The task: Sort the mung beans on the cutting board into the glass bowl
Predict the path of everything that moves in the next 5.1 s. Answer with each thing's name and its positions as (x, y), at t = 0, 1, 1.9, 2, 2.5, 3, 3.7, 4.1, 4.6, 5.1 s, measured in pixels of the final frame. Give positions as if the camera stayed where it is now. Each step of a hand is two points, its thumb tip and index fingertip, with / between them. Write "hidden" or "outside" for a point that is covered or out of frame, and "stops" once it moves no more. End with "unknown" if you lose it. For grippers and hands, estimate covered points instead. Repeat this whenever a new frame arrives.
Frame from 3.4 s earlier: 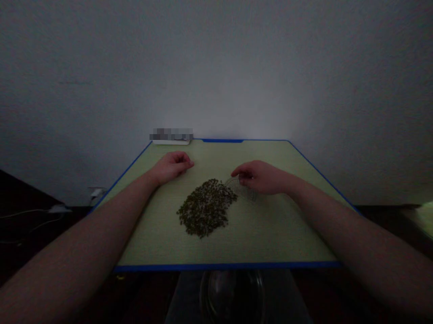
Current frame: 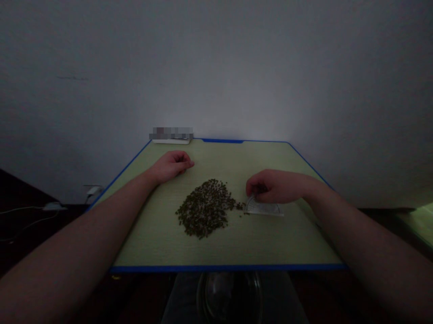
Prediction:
clear plastic protractor: (263, 207) (270, 205) (263, 208) (265, 208) (270, 213) (264, 209) (270, 203) (261, 205) (272, 200) (274, 190)
right hand: (261, 199)/(250, 200) (268, 195)/(260, 194) (265, 200)/(255, 201) (266, 200)/(256, 200) (269, 202)/(259, 203) (264, 198)/(255, 197) (272, 196)/(262, 194) (265, 196)/(252, 194) (273, 192)/(263, 193) (278, 184)/(274, 188)

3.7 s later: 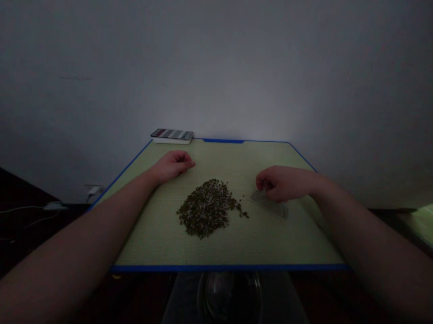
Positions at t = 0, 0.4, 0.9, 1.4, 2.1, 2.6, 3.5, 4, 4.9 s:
clear plastic protractor: (271, 202) (262, 205) (273, 200) (275, 190) (257, 205) (268, 211) (264, 213) (264, 214) (272, 215)
right hand: (273, 196)/(263, 194) (266, 196)/(253, 194) (274, 192)/(264, 193) (279, 184)/(275, 188) (258, 197)/(245, 198) (266, 200)/(253, 203) (264, 203)/(251, 206) (266, 204)/(253, 208) (269, 206)/(257, 209)

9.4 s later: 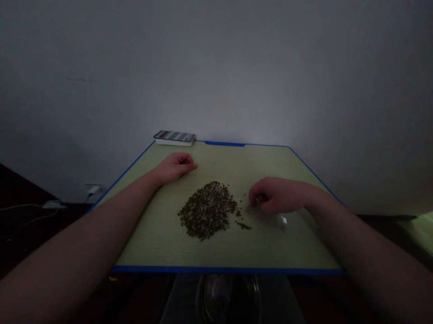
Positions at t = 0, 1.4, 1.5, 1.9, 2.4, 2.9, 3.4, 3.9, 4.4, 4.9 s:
clear plastic protractor: (267, 217) (264, 215) (265, 214) (259, 209) (260, 213) (261, 217) (259, 216) (254, 217) (250, 220) (252, 237)
small batch of mung beans: (244, 225) (244, 225) (244, 225) (244, 225) (244, 225) (243, 223) (242, 223) (242, 224) (242, 228) (244, 246)
right hand: (266, 208)/(254, 209) (265, 205)/(256, 207) (264, 204)/(256, 205) (259, 200)/(247, 200) (258, 203)/(245, 204) (259, 207)/(244, 209) (256, 206)/(242, 208) (253, 206)/(238, 207) (250, 211)/(234, 214) (250, 227)/(233, 231)

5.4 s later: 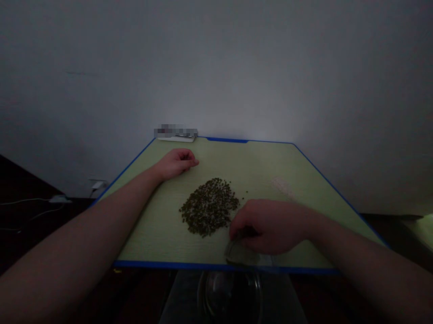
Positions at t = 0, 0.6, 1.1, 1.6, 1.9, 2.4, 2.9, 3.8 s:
clear plastic protractor: (251, 257) (266, 265) (274, 231) (266, 266) (269, 263) (261, 225) (265, 221) (266, 222)
right hand: (251, 242)/(237, 249) (267, 257)/(249, 264) (275, 216)/(264, 217) (266, 258)/(256, 263) (267, 247)/(257, 252) (262, 214)/(246, 207) (270, 207)/(256, 202) (270, 208)/(254, 203)

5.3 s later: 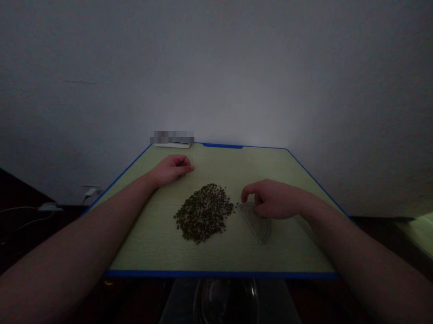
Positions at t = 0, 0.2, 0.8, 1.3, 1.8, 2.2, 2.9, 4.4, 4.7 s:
clear plastic protractor: (256, 221) (261, 218) (263, 212) (282, 198) (257, 192) (252, 197) (257, 201) (265, 199) (258, 208)
right hand: (261, 209)/(244, 204) (264, 205)/(249, 201) (268, 201)/(253, 197) (287, 191)/(273, 186) (260, 184)/(246, 181) (252, 190)/(236, 192) (258, 194)/(243, 195) (265, 192)/(253, 189) (256, 199)/(243, 199)

